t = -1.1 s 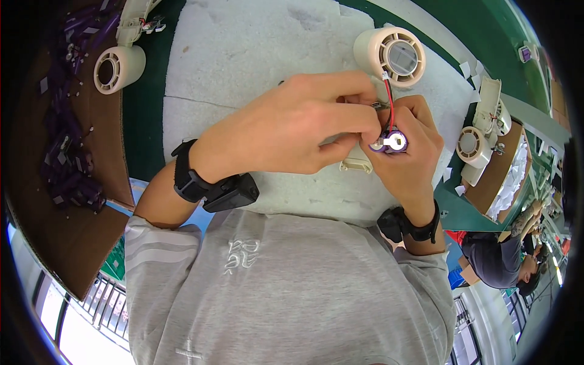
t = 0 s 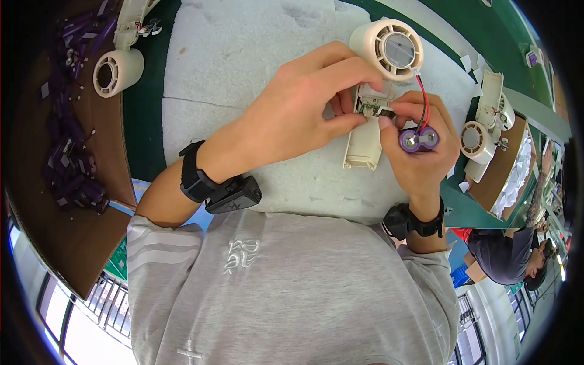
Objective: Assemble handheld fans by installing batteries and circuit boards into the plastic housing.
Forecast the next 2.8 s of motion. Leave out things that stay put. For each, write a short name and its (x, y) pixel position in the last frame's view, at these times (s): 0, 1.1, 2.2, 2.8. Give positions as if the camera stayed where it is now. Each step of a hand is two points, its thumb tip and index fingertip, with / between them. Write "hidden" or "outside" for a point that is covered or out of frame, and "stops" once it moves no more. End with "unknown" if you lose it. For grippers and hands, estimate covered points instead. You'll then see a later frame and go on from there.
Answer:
small green circuit board: (375, 109) (374, 103) (375, 105) (385, 98)
left hand: (353, 118)/(375, 89) (359, 117)/(362, 93) (359, 111)/(386, 101) (370, 106)/(379, 90)
right hand: (381, 122)/(393, 109) (382, 110)/(394, 97) (417, 107)/(423, 104) (388, 111)/(393, 111)

